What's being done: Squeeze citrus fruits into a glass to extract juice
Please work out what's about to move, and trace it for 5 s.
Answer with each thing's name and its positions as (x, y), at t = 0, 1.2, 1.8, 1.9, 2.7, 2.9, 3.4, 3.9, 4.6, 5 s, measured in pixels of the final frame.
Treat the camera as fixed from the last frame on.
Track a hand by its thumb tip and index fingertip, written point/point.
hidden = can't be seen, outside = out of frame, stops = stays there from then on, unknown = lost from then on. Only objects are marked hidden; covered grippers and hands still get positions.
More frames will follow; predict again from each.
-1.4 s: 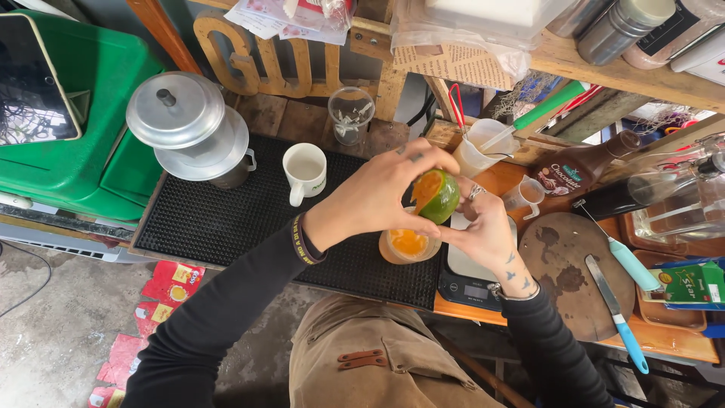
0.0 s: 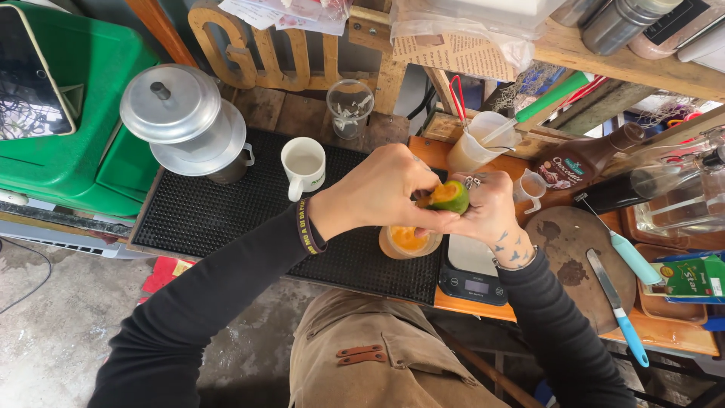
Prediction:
green-skinned orange half: (447, 197) (460, 201) (461, 194) (461, 194) (455, 195) (460, 204) (462, 200) (457, 177) (453, 193) (456, 196)
left hand: (451, 223)/(424, 208) (477, 235)/(453, 190) (474, 221)/(447, 193) (473, 218)/(450, 192) (465, 224)/(462, 178) (469, 232)/(455, 193) (474, 224)/(436, 198) (470, 203)/(453, 180) (462, 224)/(455, 181) (469, 225)/(439, 193)
right hand: (417, 207)/(452, 207) (435, 215)/(469, 193) (436, 203)/(466, 192) (435, 204)/(465, 192) (440, 211)/(466, 188) (439, 212)/(468, 196) (441, 209)/(478, 200) (429, 205)/(473, 181) (437, 209)/(464, 187) (442, 198)/(464, 196)

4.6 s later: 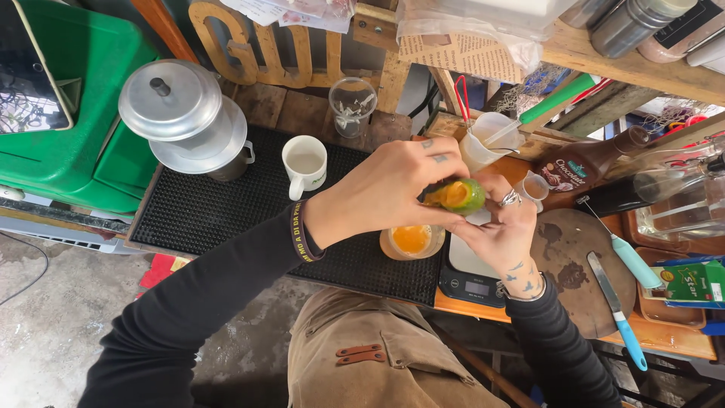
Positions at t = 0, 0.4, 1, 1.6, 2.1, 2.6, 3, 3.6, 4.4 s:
green-skinned orange half: (457, 196) (460, 200) (453, 183) (454, 193) (481, 205) (471, 211) (444, 209) (448, 204) (463, 197)
left hand: (467, 229)/(460, 185) (474, 231)/(443, 196) (462, 205)/(416, 203) (463, 229)/(467, 175) (497, 234)/(448, 197) (489, 245)/(450, 209) (449, 230)/(438, 205) (452, 236)/(442, 198) (472, 222)/(427, 206)
right hand: (440, 212)/(467, 189) (446, 201)/(468, 200) (435, 197)/(463, 194) (442, 213)/(465, 186) (463, 216)/(487, 197) (477, 208)/(491, 209) (424, 231)/(450, 215) (430, 217)/(455, 198) (458, 204)/(463, 206)

